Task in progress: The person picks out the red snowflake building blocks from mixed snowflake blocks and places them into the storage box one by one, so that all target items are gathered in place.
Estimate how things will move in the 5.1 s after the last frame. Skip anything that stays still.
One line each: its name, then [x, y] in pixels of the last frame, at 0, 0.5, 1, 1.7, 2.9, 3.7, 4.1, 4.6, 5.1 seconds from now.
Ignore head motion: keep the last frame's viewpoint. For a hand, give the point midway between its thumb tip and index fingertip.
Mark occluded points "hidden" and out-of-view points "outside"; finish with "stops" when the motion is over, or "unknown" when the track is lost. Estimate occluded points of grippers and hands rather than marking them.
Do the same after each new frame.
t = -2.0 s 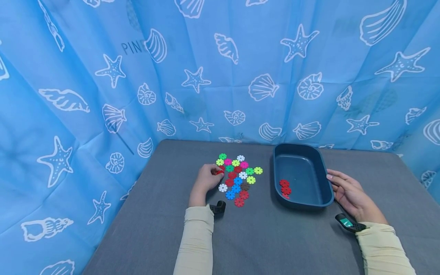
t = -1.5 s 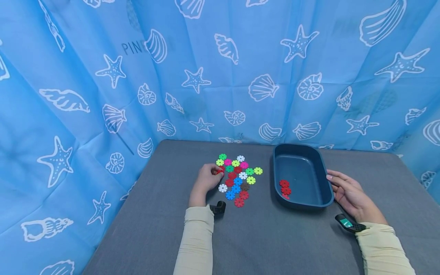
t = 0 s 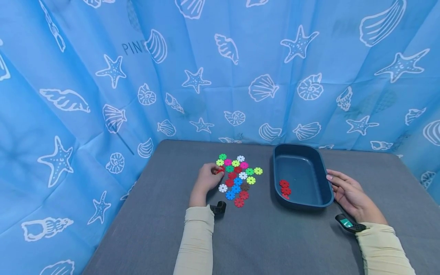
red snowflake block: [219, 172] [219, 172] [219, 172] [222, 171] [226, 171] stops
left hand: [227, 173] [227, 173] [228, 172] [231, 172] [235, 172] stops

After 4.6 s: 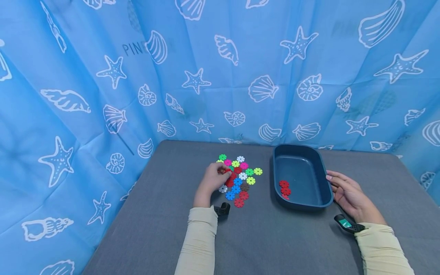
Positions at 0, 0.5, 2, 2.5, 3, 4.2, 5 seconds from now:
red snowflake block: [227, 171] [228, 170] [245, 171] [251, 172] [257, 175] [271, 178] [275, 180]
left hand: [235, 172] [236, 172] [254, 174] [259, 175] [265, 177] [279, 181] [282, 182]

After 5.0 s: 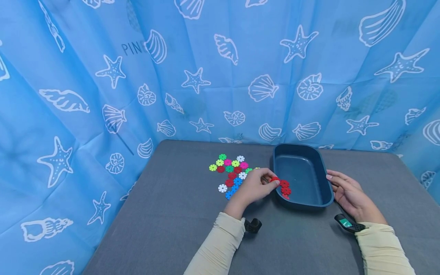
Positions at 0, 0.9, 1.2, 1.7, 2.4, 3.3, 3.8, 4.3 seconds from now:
red snowflake block: [275, 180] [291, 198] stops
left hand: [282, 182] [285, 181] [284, 181] [280, 178] [266, 170] [250, 166] [243, 164] [240, 163]

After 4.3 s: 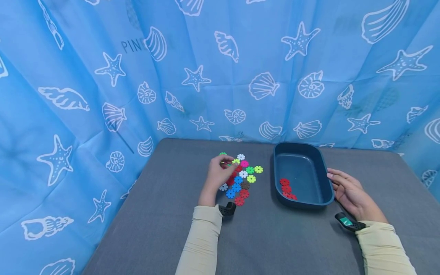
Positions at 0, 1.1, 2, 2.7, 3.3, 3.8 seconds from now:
left hand: [240, 162] [233, 163] [231, 167] [230, 169] stops

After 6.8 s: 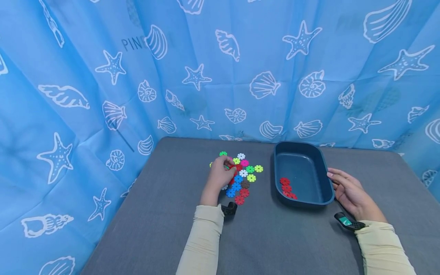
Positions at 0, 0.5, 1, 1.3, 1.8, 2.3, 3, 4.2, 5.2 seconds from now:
red snowflake block: [232, 167] [237, 165] [240, 165] [240, 163] [238, 159] [250, 163] [265, 169] [278, 176] [295, 185]
left hand: [239, 166] [244, 166] [249, 167] [248, 164] [247, 159] [258, 163] [272, 168] [285, 175] [274, 168]

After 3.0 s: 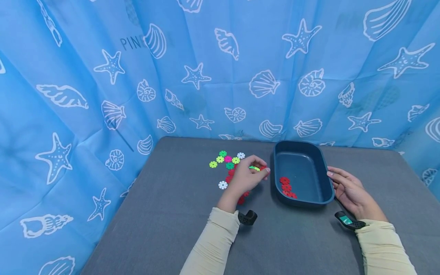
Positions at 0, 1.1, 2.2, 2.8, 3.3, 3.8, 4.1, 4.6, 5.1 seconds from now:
red snowflake block: [265, 168] [278, 175] [295, 184] stops
left hand: [272, 167] [285, 174] [274, 167] [263, 163] [256, 162] [248, 161] [244, 161] [240, 163] [237, 167]

